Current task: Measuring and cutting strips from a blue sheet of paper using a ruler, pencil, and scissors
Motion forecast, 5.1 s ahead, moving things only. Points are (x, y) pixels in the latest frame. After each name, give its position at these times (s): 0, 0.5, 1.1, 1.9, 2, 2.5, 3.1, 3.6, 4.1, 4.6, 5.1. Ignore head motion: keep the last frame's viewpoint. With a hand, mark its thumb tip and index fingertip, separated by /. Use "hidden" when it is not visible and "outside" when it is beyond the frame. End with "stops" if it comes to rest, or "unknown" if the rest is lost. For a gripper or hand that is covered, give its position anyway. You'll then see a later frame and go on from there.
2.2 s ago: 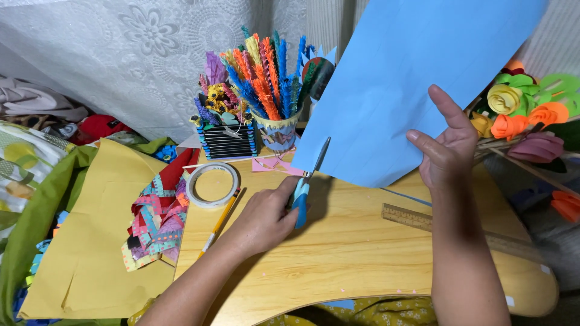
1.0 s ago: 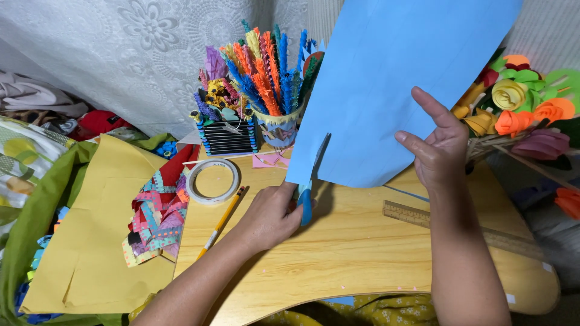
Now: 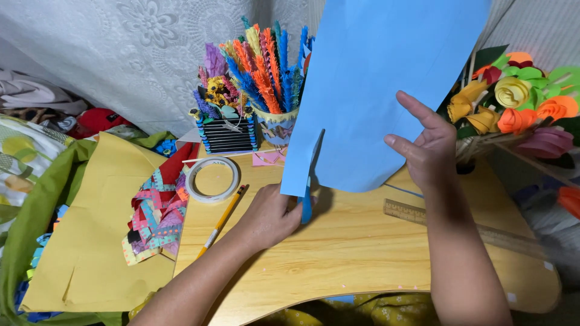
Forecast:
blue paper sheet: (382, 91) (386, 90) (374, 92) (366, 93) (367, 93) (354, 94) (353, 97) (356, 99) (348, 101) (360, 99) (349, 103)
blue-handled scissors: (309, 177) (309, 174) (307, 172) (306, 169) (306, 169) (303, 168) stops
left hand: (307, 197)/(298, 207) (310, 195)/(297, 210) (311, 192)/(297, 209) (307, 193)/(298, 200) stops
right hand: (385, 134)/(406, 90) (388, 135)/(410, 93) (379, 141)/(397, 100) (374, 143)/(388, 103) (372, 140)/(387, 100) (364, 145)/(378, 107) (363, 147)/(375, 112) (366, 143)/(379, 113) (360, 146)/(370, 115) (368, 143)/(380, 112) (363, 148)/(375, 114)

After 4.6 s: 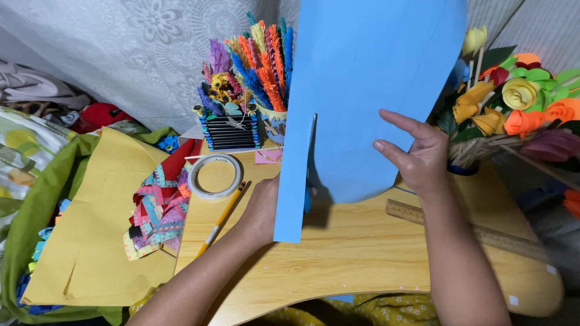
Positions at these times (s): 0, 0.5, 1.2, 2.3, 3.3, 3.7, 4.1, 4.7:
blue paper sheet: (366, 98) (355, 101) (355, 109) (353, 112) (345, 124) (348, 121) (351, 120) (354, 120)
right hand: (373, 142)/(386, 112) (368, 148)/(381, 113) (366, 150)/(378, 114) (371, 145)/(382, 115) (365, 151)/(375, 118) (370, 152)/(373, 141) (375, 145)/(380, 123) (374, 143)/(380, 120)

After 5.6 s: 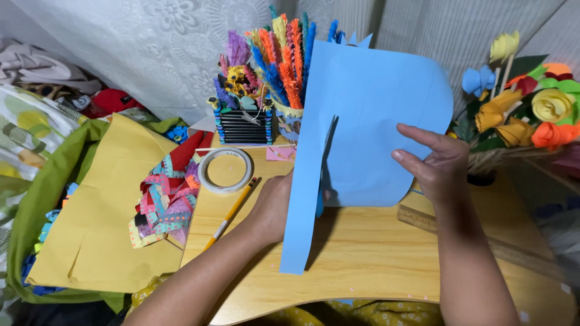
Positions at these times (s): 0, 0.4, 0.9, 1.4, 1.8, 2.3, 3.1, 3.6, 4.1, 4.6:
blue paper sheet: (373, 127) (374, 125) (380, 124) (371, 130) (374, 129) (365, 134) (361, 139) (355, 144) (351, 149) (350, 152)
blue-handled scissors: (323, 167) (322, 166) (326, 163) (321, 164) (321, 163) (318, 163) (316, 160) (312, 157) (310, 155) (309, 152)
left hand: (318, 198)/(313, 190) (316, 202)/(323, 194) (319, 202)/(324, 189) (316, 201)/(324, 194) (314, 199)/(325, 193) (312, 199)/(323, 191) (314, 193)/(319, 184) (317, 186)/(314, 187) (309, 179)/(304, 173) (311, 177)/(305, 169)
right hand: (395, 151)/(403, 121) (395, 152)/(408, 118) (401, 146)/(412, 124) (391, 154)/(402, 129) (392, 153)/(402, 128) (386, 156)/(395, 132) (381, 158)/(387, 137) (375, 162)/(379, 141) (372, 163)/(371, 141) (371, 166)/(372, 141)

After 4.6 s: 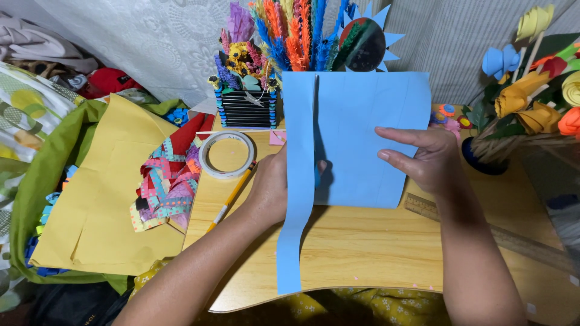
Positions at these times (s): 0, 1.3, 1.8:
blue paper sheet: (359, 139) (427, 88) (419, 101)
blue-handled scissors: (316, 139) (322, 144) (288, 160)
left hand: (318, 164)/(312, 156) (327, 179)/(332, 140) (272, 156)/(283, 134)
right hand: (381, 154)/(384, 128) (431, 123)/(473, 67) (435, 111)/(457, 84)

